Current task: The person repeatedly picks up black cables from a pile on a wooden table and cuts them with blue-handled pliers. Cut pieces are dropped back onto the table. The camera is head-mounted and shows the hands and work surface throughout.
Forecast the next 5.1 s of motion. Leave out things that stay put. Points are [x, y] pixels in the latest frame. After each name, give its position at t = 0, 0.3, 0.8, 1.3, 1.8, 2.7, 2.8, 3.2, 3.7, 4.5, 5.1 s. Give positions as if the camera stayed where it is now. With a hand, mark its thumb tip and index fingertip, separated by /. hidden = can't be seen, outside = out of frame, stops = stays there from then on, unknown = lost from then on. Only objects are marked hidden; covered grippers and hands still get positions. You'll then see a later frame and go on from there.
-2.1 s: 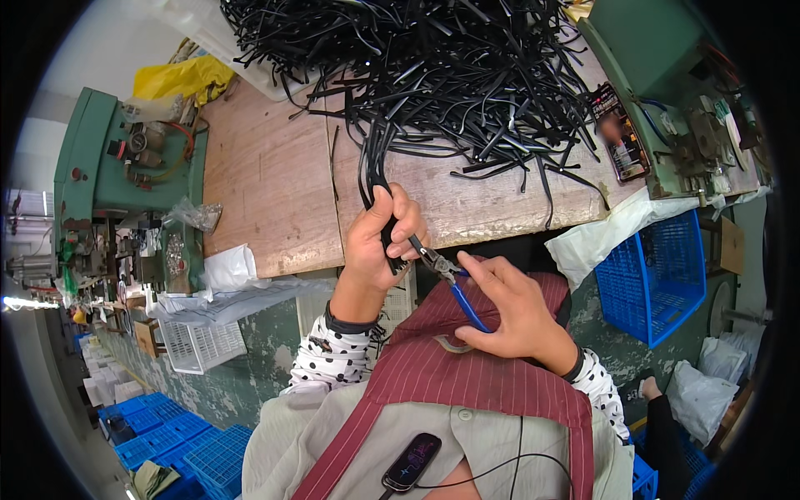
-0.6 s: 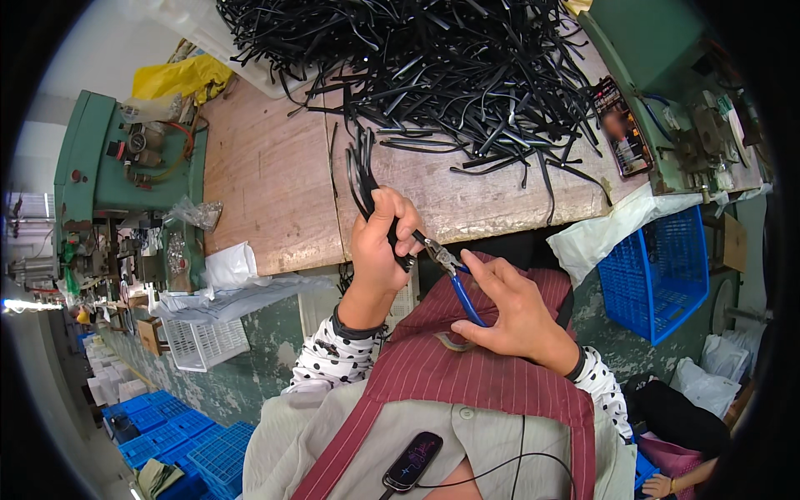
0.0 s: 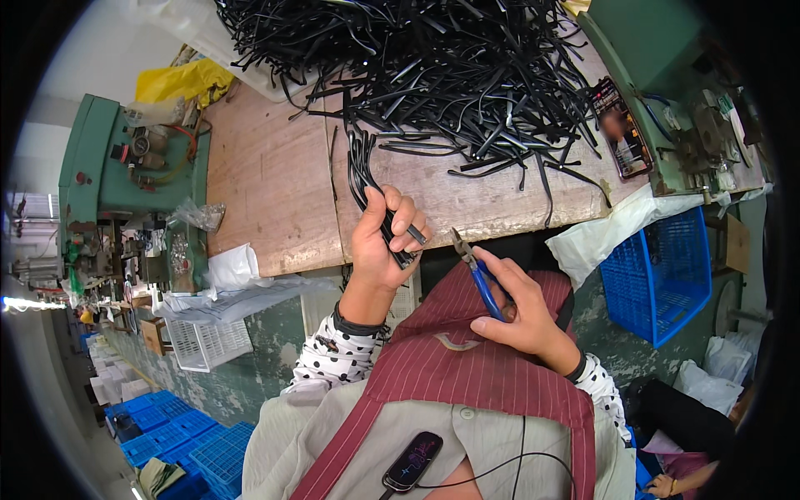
blue-handled pliers: [475, 267] [472, 268] [491, 284] [520, 261] [505, 230] [440, 271] [440, 271] [444, 270] [441, 286] [469, 265] [463, 264]
bundle of black plastic strips: [372, 200] [379, 199] [520, 184] [450, 138] [397, 80] [338, 229] [335, 231] [346, 230] [369, 213] [435, 122] [366, 204]
left hand: [362, 185]/[389, 205] [368, 186]/[396, 207] [507, 181]/[528, 172] [436, 139]/[446, 131] [428, 88]/[423, 96] [328, 235]/[369, 240] [326, 238]/[368, 243] [345, 231]/[382, 238] [356, 215]/[385, 244] [425, 135]/[437, 114] [377, 190]/[394, 191]
right hand: [468, 329]/[476, 248] [470, 323]/[483, 243] [487, 326]/[508, 257] [507, 306]/[533, 239] [512, 286]/[494, 224] [451, 301]/[428, 243] [450, 302]/[427, 245] [447, 308]/[433, 243] [466, 304]/[430, 263] [470, 300]/[468, 242] [461, 302]/[461, 237]

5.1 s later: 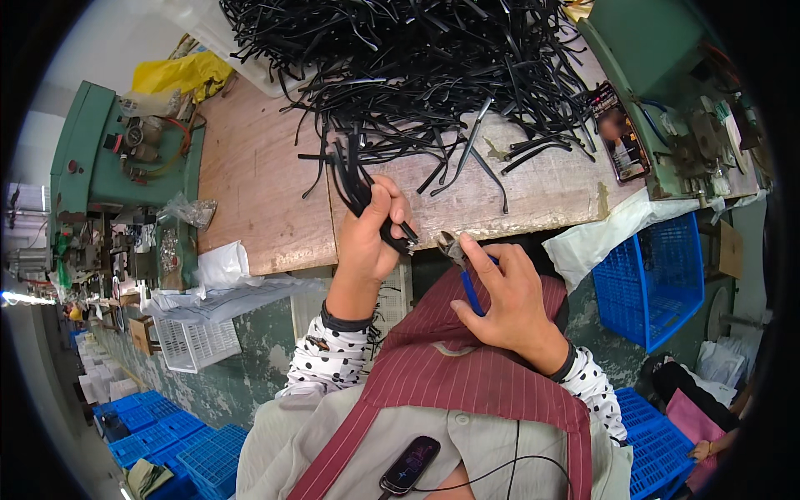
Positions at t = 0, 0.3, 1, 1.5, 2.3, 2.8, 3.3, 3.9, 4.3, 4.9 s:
blue-handled pliers: [461, 264] [451, 265] [450, 271] [447, 280] [449, 275] [488, 252] [470, 259] [486, 255] stops
bundle of black plastic strips: [362, 200] [350, 222] [363, 214] [367, 209] [363, 218] [356, 206] [340, 202] [357, 196] [370, 130] [359, 186]
left hand: [375, 186]/[392, 187] [376, 226]/[392, 210] [380, 206]/[400, 206] [383, 207]/[406, 216] [385, 209]/[402, 210] [362, 199]/[387, 179] [342, 206]/[358, 190] [382, 194]/[378, 182] [360, 141]/[369, 118] [382, 191]/[377, 193]
right hand: [458, 303]/[460, 235] [449, 307]/[448, 235] [444, 314]/[445, 241] [463, 304]/[441, 253] [446, 318]/[447, 244] [463, 293]/[486, 224] [455, 302]/[468, 236] [485, 268]/[472, 260] [473, 280]/[475, 254] [464, 300]/[478, 245]

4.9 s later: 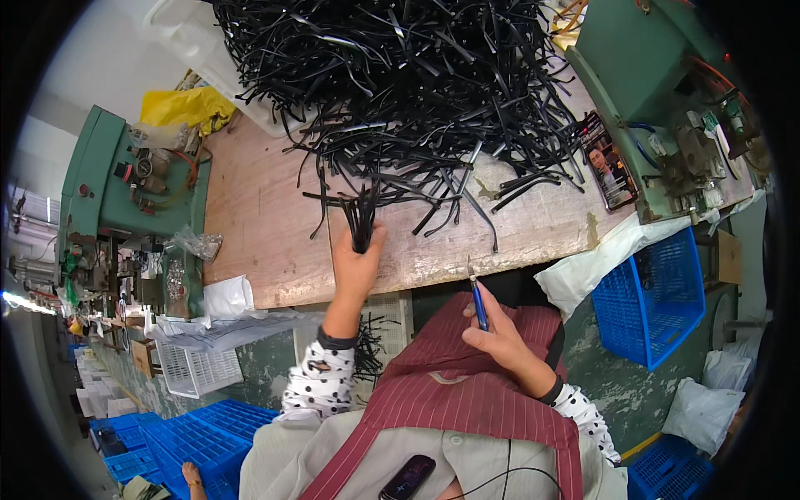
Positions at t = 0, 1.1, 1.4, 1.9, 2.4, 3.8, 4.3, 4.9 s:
blue-handled pliers: [476, 292] [436, 310] [439, 312] [434, 312] [429, 322] [456, 298] [434, 302] [436, 313]
bundle of black plastic strips: [360, 225] [362, 244] [372, 243] [361, 259] hidden hidden hidden hidden
bundle of black plastic strips: hidden hidden hidden hidden hidden [336, 226] [347, 244] [363, 235]
left hand: [382, 230]/[377, 232] [356, 238]/[386, 255] [364, 238]/[390, 261] [364, 255]/[387, 272] [304, 327]/[308, 312] [344, 225]/[356, 226] [342, 246]/[376, 255] [353, 235]/[383, 252]
right hand: [459, 333]/[473, 280] [441, 364]/[444, 291] [454, 356]/[448, 290] [452, 347]/[446, 295] [444, 361]/[441, 304] [454, 344]/[467, 285] [438, 353]/[445, 282] [441, 373]/[444, 294]

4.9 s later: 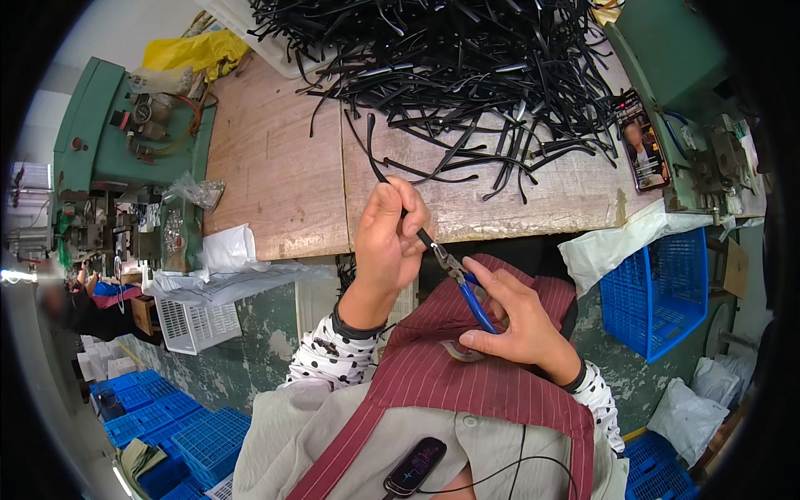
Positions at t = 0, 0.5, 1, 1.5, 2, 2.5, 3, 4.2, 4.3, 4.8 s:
blue-handled pliers: [458, 275] [455, 275] [452, 278] [461, 265] [480, 270] [472, 257] [464, 259] [482, 258] stops
bundle of black plastic strips: [385, 181] [389, 180] [399, 185] [384, 180] [445, 120] [395, 175] [388, 192] [417, 167] [419, 176] [367, 174]
left hand: [374, 180]/[406, 202] [377, 178]/[406, 202] [383, 176]/[408, 213] [395, 182]/[411, 194] [435, 142]/[457, 130] [384, 173]/[421, 187] [401, 196]/[429, 205] [418, 183]/[426, 164] [409, 184]/[422, 160] [379, 166]/[394, 173]
right hand: [458, 341]/[468, 255] [454, 341]/[467, 256] [466, 326]/[471, 253] [468, 312]/[483, 247] [476, 317]/[499, 252] [466, 315]/[491, 238] [454, 320]/[483, 238] [479, 308]/[504, 243] [479, 310]/[506, 244] [473, 311]/[498, 242]

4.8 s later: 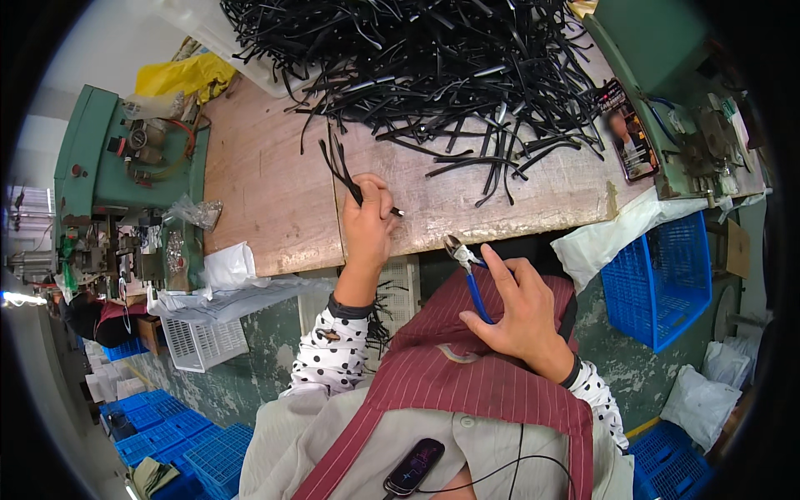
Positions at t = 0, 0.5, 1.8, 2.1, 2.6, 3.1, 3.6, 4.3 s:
blue-handled pliers: [468, 264] [452, 269] [455, 276] [463, 275] [471, 264] [456, 269] [456, 272] [456, 276]
bundle of black plastic strips: [354, 189] [371, 211] [382, 205] [446, 183] [385, 181] [369, 205] [381, 201] [382, 197]
left hand: [365, 180]/[380, 186] [386, 200]/[407, 211] [401, 199]/[419, 218] [435, 192]/[451, 167] [402, 180]/[415, 175] [376, 201]/[405, 212] [388, 188]/[412, 210] [390, 185]/[412, 212]
right hand: [467, 315]/[485, 245] [456, 323]/[469, 249] [471, 315]/[472, 257] [468, 315]/[480, 255] [469, 315]/[487, 246] [458, 325]/[474, 248] [454, 329]/[470, 252] [455, 337]/[465, 257]

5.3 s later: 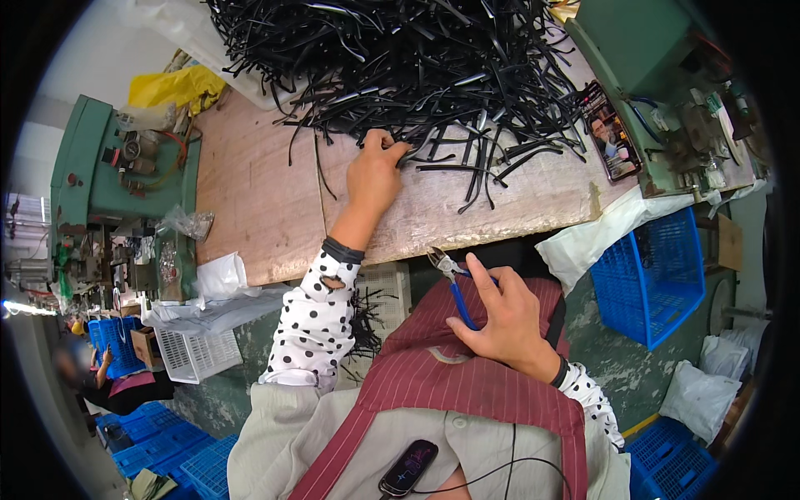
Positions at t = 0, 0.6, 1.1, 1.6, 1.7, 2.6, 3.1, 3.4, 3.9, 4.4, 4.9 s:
bundle of black plastic strips: [400, 147] [352, 199] [354, 215] [372, 199] [375, 200] [447, 171] [366, 199] [359, 208] [374, 199] [382, 200] [361, 184]
left hand: [392, 163]/[404, 150] [353, 193]/[378, 204] [359, 212]/[388, 218] [374, 196]/[398, 218] [375, 198]/[398, 222] [437, 175]/[440, 165] [352, 196]/[390, 215] [350, 208]/[389, 223] [365, 188]/[394, 219] [368, 192]/[394, 227] [382, 180]/[375, 172]
right hand: [456, 319]/[470, 254] [446, 321]/[461, 249] [438, 326]/[455, 251] [453, 323]/[457, 256] [455, 321]/[456, 258] [459, 317]/[477, 255] [450, 319]/[463, 250] [448, 324]/[461, 249] [451, 347]/[452, 267] [457, 326]/[457, 263] [454, 316]/[469, 253]

